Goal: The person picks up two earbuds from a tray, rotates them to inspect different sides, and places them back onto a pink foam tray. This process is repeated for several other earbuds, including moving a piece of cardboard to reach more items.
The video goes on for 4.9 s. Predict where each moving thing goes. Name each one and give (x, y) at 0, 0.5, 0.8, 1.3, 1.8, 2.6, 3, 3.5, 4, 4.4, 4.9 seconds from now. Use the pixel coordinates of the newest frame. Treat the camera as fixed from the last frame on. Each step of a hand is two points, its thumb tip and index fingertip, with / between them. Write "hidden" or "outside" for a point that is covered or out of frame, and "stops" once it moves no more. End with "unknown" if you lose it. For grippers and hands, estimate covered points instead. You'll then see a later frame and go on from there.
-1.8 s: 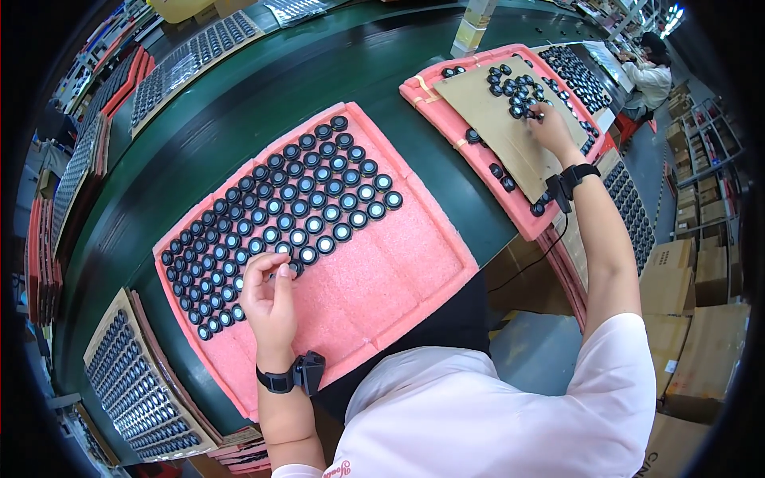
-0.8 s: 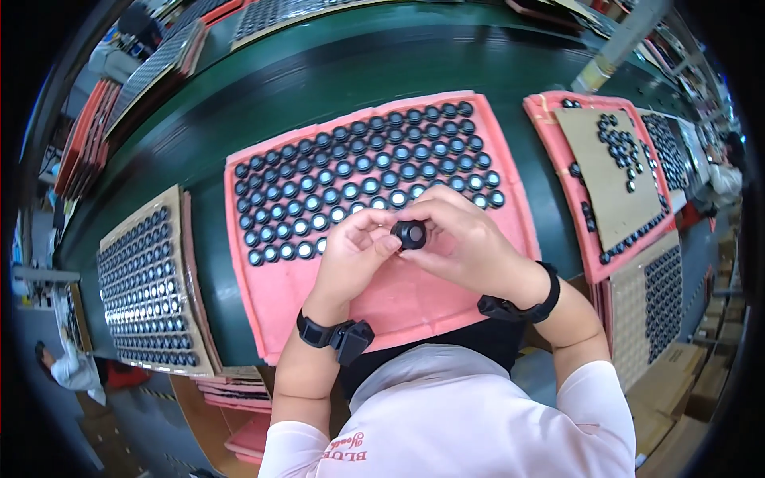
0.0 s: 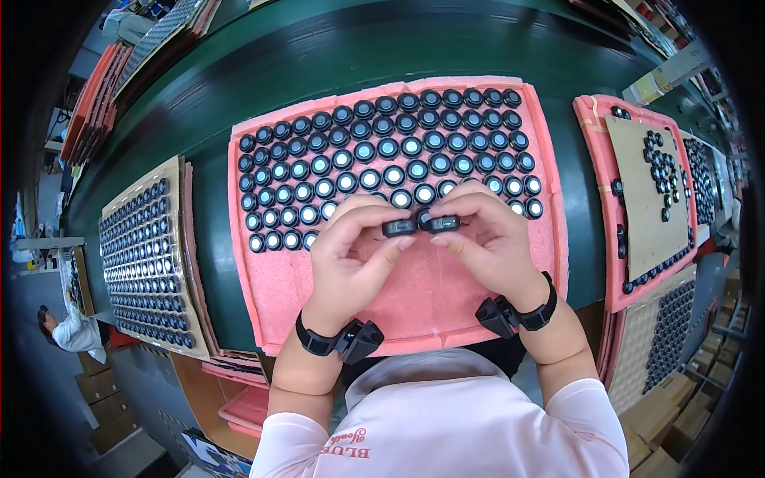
left hand: (407, 236)/(399, 211) (414, 255)/(407, 226) (411, 253)/(401, 210) (406, 253)/(398, 218) (416, 250)/(405, 218) (413, 255)/(407, 224) (412, 252)/(400, 208) unknown
right hand: (436, 243)/(434, 208) (437, 258)/(437, 227) (440, 251)/(448, 209) (442, 248)/(450, 207) (442, 244)/(445, 210) (441, 245)/(434, 220) (440, 252)/(452, 194) (441, 253)/(456, 196) (443, 250)/(444, 215) (440, 245)/(440, 208) (443, 237)/(444, 208)

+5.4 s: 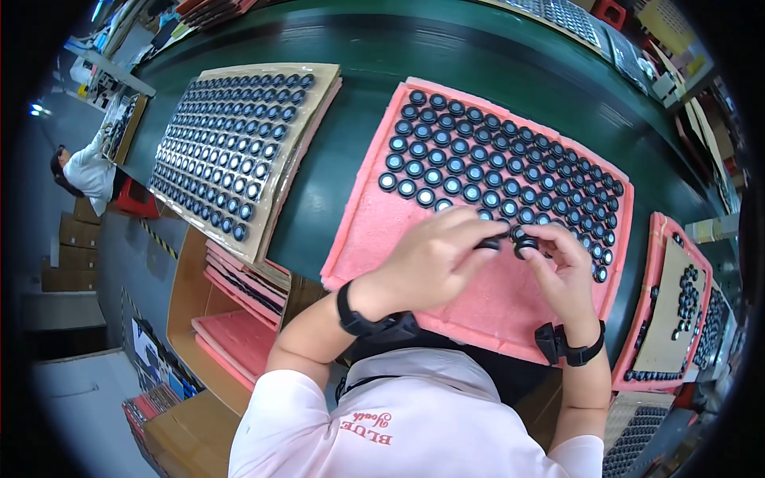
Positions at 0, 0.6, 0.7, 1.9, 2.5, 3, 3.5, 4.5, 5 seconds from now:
round black earbud: (486, 243) (391, 212) (380, 209) (380, 201) stops
round black earbud: (527, 246) (418, 217) (402, 213) (400, 207) stops
round black earbud: hidden hidden hidden (684, 328) (684, 328) (685, 329) (659, 331) (532, 207) (542, 223)
round black earbud: hidden hidden hidden (690, 346) (672, 332) hidden hidden (559, 221) (554, 236)
left hand: (487, 251)/(500, 227) (380, 217)/(375, 203) (379, 215)/(373, 199) (353, 210)/(353, 190) (428, 220)/(436, 201) (446, 240)/(454, 223) (499, 276)/(516, 258) (510, 224)/(518, 206) (513, 247)/(524, 226)
right hand: (525, 249)/(529, 229) (407, 224)/(408, 209) (405, 221)/(404, 205) (603, 256)/(608, 245) (666, 335)/(672, 331) (674, 327)/(682, 320) (613, 330)/(633, 299) (532, 246)/(543, 216) (527, 256)/(539, 231)

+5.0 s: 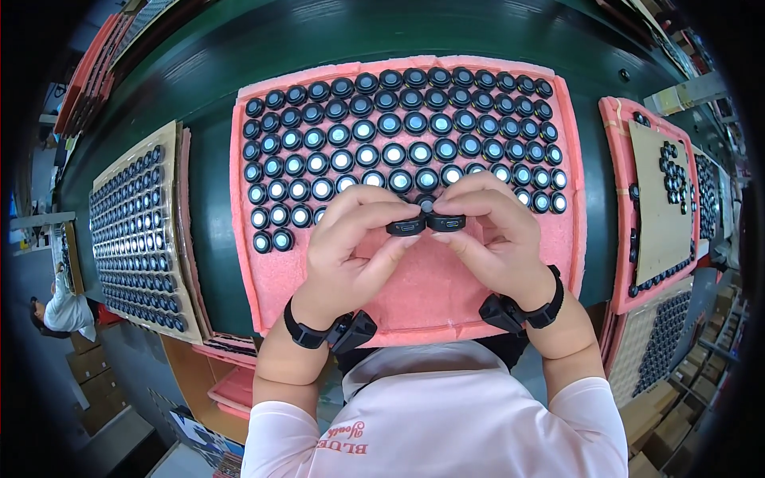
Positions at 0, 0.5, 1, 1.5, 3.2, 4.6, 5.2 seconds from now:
round black earbud: (406, 226) (402, 220) (401, 222) (402, 227) hidden (288, 227) (309, 248)
round black earbud: (446, 222) (444, 214) (441, 216) (448, 223) (443, 222) (388, 235) (336, 246)
left hand: (412, 239)/(411, 211) (409, 239)/(400, 201) (412, 239)/(401, 205) (396, 238)/(402, 208) unknown
right hand: (439, 238)/(437, 207) (440, 236)/(451, 197) (441, 238)/(450, 200) (443, 237)/(438, 211) (440, 247)/(461, 196) (395, 238)/(388, 219) (351, 250)/(345, 238)

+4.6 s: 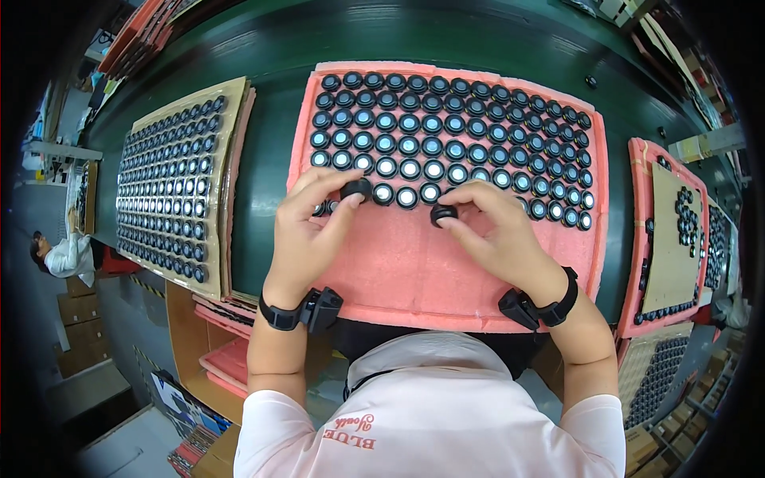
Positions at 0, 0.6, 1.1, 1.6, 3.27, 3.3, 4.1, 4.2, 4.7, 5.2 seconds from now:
round black earbud: (355, 190) (360, 221) (358, 214) (358, 214) hidden hidden hidden hidden hidden hidden
round black earbud: (443, 215) (387, 223) (380, 217) (380, 217) hidden hidden hidden hidden hidden hidden
round black earbud: (661, 130) (661, 130) (661, 130) (661, 130) (527, 184) (520, 191) (465, 185) (467, 189) (476, 192) (478, 188)
round black earbud: (591, 81) (591, 81) (591, 81) (556, 65) hidden hidden (524, 180) stops
left hand: (355, 200)/(358, 173) (354, 227)/(353, 206) (350, 227)/(345, 207) (339, 238)/(330, 215) (471, 206)/(467, 178) (475, 204)/(472, 176) (457, 208)/(459, 178) (456, 211)/(459, 183) (459, 219)/(465, 191) (457, 222)/(459, 193)
right hand: (446, 222)/(444, 203) (398, 230)/(396, 217) (404, 220)/(403, 204) (551, 87)/(553, 82) (520, 184)/(498, 168) (513, 185)/(491, 169) (487, 218)/(493, 190) (482, 223)/(489, 192) (484, 227)/(488, 194) (485, 224)/(502, 193)

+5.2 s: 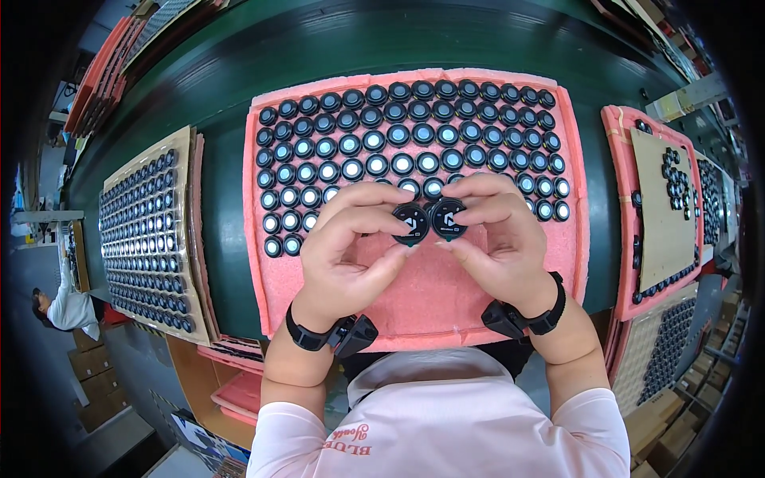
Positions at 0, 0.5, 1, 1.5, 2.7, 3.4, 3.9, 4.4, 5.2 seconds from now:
round black earbud: (409, 223) (405, 226) (406, 230) (406, 233) (404, 226) (403, 220) (387, 223) (337, 235) (353, 255)
round black earbud: (448, 219) (447, 220) (448, 223) (450, 225) (449, 222) (444, 220) (451, 218) (402, 241) (390, 246)
left hand: (409, 248)/(402, 219) (407, 240)/(396, 201) (400, 241)/(412, 209) (409, 246)/(405, 217) (411, 245)/(403, 192) (410, 242)/(409, 212) (396, 233)/(393, 203) (349, 241)/(355, 220) (355, 251)/(351, 239)
right hand: (444, 242)/(454, 210) (444, 235)/(449, 195) (444, 237)/(441, 214) (442, 241)/(440, 206) (441, 247)/(461, 194) (437, 243)/(441, 205) (438, 239)/(443, 202) (415, 247)/(413, 232) (414, 255)/(404, 238)

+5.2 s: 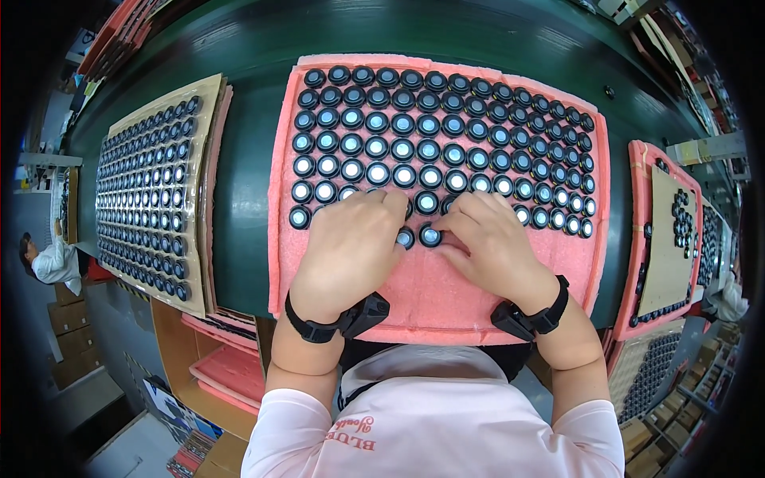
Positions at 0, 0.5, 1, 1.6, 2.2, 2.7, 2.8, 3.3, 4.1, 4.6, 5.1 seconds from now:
round black earbud: (608, 92) (608, 92) (608, 92) (582, 76) (601, 152) (491, 248) (507, 245) (519, 244) (527, 237) (522, 247) (521, 242)
left hand: (391, 234)/(391, 221) (396, 236)/(393, 220) (439, 240)/(433, 227) (442, 224)/(435, 217) (464, 223)/(455, 214) (447, 210)/(445, 198) (458, 226)/(451, 207) (477, 267)/(484, 220) (479, 263)/(484, 215) (479, 267)/(488, 223) (476, 262)/(482, 221)
right hand: (447, 248)/(443, 229) (443, 245)/(444, 226) (502, 188)/(508, 182) (589, 82)/(583, 74) (594, 149)/(589, 137) (481, 245)/(492, 223) (485, 246)/(495, 226) (487, 248)/(494, 224) (483, 245)/(494, 225) (495, 239)/(506, 218) (491, 248)/(497, 233)

